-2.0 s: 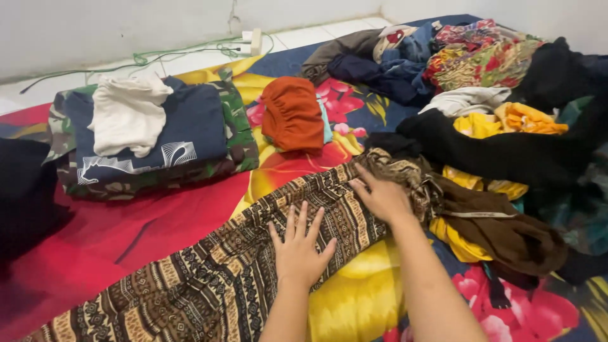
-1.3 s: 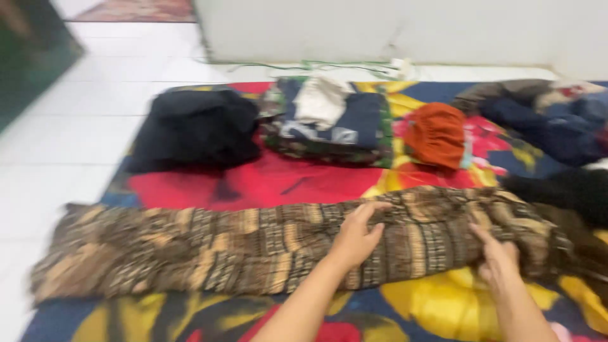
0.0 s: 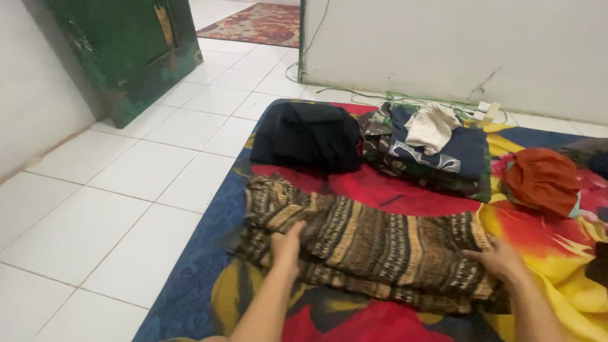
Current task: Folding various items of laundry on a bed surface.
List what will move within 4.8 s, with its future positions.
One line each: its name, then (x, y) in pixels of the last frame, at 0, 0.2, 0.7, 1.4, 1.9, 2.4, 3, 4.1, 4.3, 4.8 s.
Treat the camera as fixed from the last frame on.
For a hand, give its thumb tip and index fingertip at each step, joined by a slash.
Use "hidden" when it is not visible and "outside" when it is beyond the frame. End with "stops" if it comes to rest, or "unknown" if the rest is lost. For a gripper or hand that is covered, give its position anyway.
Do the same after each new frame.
brown patterned batik garment: (371, 249) (406, 259) (417, 267) (417, 267) (417, 266) (419, 266) (404, 264) (401, 265) (403, 265) (399, 269)
left hand: (300, 222)/(294, 235) (349, 231)/(346, 239) (343, 260)/(346, 254) (346, 267)/(348, 235) (344, 266)/(342, 235) (311, 231)/(309, 222) (366, 242)/(351, 208) (305, 215)/(300, 218) (310, 216)/(307, 211) (361, 225)/(338, 220)
right hand: (459, 253)/(470, 239) (439, 264)/(465, 212) (393, 213)/(392, 218) (352, 250)/(352, 232) (389, 218)/(372, 225) (319, 277)/(331, 249) (363, 264)/(355, 261) (504, 277)/(512, 259) (511, 277)/(522, 264) (415, 258)/(425, 237)

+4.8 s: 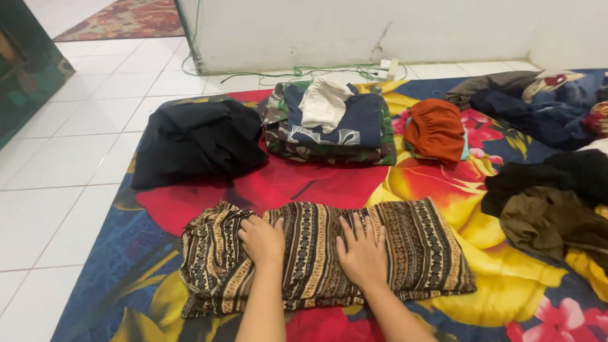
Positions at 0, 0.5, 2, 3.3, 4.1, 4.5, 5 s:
brown patterned batik garment: (323, 255) (323, 253) (329, 253) (317, 252) (319, 250) (289, 252) (270, 253)
left hand: (279, 219)/(254, 220) (256, 205)/(266, 206) (223, 214)/(216, 219) (258, 229)/(243, 213) (233, 237)/(218, 220) (231, 210)/(221, 194) (330, 255)/(321, 224)
right hand: (336, 238)/(341, 215) (340, 240)/(344, 215) (340, 241)/(343, 216) (334, 238)/(336, 214) (404, 226)/(434, 207) (347, 212)/(362, 184) (309, 229)/(307, 212)

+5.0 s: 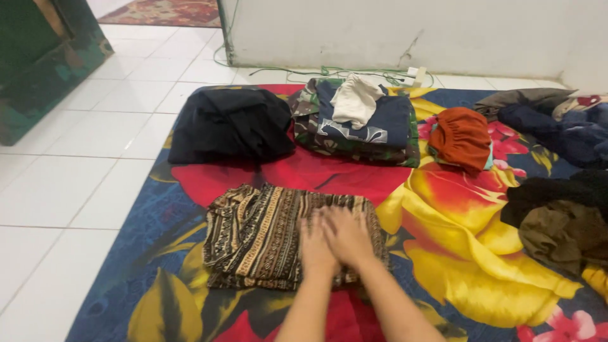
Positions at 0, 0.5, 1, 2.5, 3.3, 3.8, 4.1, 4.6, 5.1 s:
brown patterned batik garment: (290, 237) (290, 243) (290, 239) (307, 254) (344, 254) (335, 250) (332, 246) (327, 244) (336, 243)
left hand: (346, 245)/(339, 215) (348, 245)/(331, 213) (324, 235)/(317, 213) (302, 239)/(294, 211) (309, 239)/(311, 222) (277, 235)/(290, 235) (336, 243)/(324, 231) (329, 236)/(302, 212) (325, 228)/(294, 208)
right hand: (328, 218)/(328, 203) (350, 220)/(355, 201) (340, 235)/(349, 216) (307, 233)/(309, 210) (340, 238)/(336, 217) (330, 286)/(304, 247) (332, 241)/(321, 226) (340, 226)/(335, 206) (356, 230)/(375, 212)

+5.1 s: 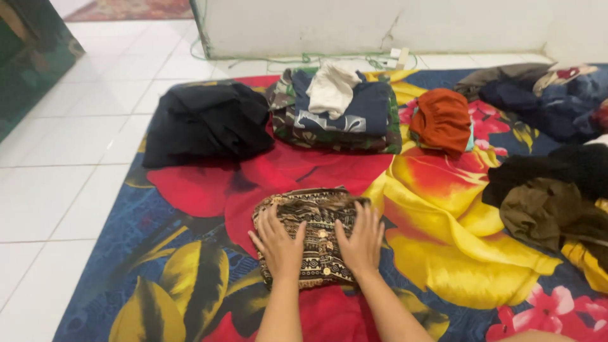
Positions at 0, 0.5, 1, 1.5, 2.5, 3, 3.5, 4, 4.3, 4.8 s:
brown patterned batik garment: (316, 237) (317, 254) (246, 205) (220, 202) (158, 40) (136, 158) (135, 189) (124, 184) stops
navy garment with white lettering: hidden hidden hidden hidden hidden hidden hidden (190, 106) (185, 87) (26, 98)
folded black garment: (209, 122) (209, 122) (209, 122) (209, 122) (209, 122) (211, 111) (209, 114) (236, 102) (246, 77) (215, 121)
left hand: (304, 223)/(271, 206) (300, 236)/(278, 231) (236, 188)/(220, 188) (210, 196)/(181, 209) (153, 50)/(133, 42) (116, 180)/(118, 178) (144, 196)/(121, 177) (190, 103)/(176, 120) (174, 80)/(184, 85) outside/(7, 94)
right hand: (336, 223)/(353, 203) (338, 225)/(342, 233) (284, 189)/(285, 196) (266, 203)/(276, 204) (237, 52)/(237, 51) (185, 123)/(180, 97) (212, 103)/(207, 98) (227, 88)/(220, 84) (241, 68)/(237, 61) (179, 151)/(172, 129)

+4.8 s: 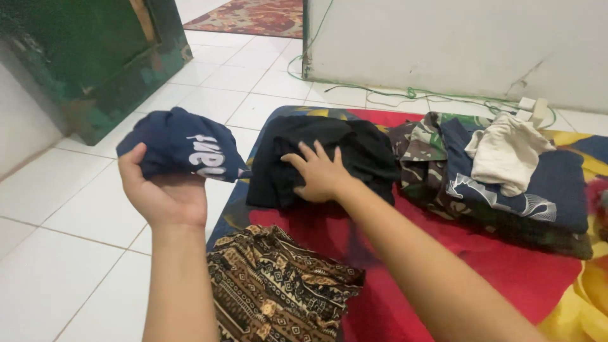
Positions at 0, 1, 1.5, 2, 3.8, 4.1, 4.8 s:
brown patterned batik garment: (275, 285) hidden hidden hidden (302, 137) (317, 129) (317, 129)
navy garment with white lettering: (183, 145) outside outside outside outside stops
folded black garment: (328, 157) (309, 164) stops
left hand: (142, 146)/(153, 124) outside/(575, 218) outside (585, 253)/(591, 246) (310, 147)/(306, 127) (385, 156)/(383, 151) outside
right hand: (296, 195)/(289, 166) outside outside outside (357, 139)/(370, 119) (552, 265)/(533, 250) outside

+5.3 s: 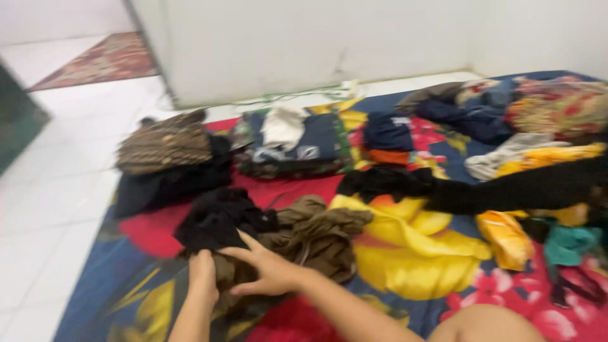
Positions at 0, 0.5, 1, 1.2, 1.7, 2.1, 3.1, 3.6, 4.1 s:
dark brown underwear: (318, 256) (291, 264) (284, 251) (289, 248) (288, 263) (284, 266) (298, 275) (263, 179) (296, 279)
olive brown garment: (295, 239) (217, 263) stops
small black garment: (223, 220) (109, 292) stops
left hand: (205, 239)/(210, 236) (268, 292)/(258, 265) (196, 245)/(182, 229) (205, 265)/(231, 258) (210, 265)/(216, 266) (210, 274)/(217, 276) (248, 286)/(233, 281) (176, 183)/(174, 173) (253, 341)/(235, 331)
right hand: (240, 282)/(224, 251) (325, 254)/(320, 237) (360, 198)/(357, 189) (358, 208)/(339, 194) (362, 217)/(341, 204) (361, 210)/(343, 192) (361, 272)/(352, 245) (348, 134)/(344, 123) (390, 275)/(380, 272)

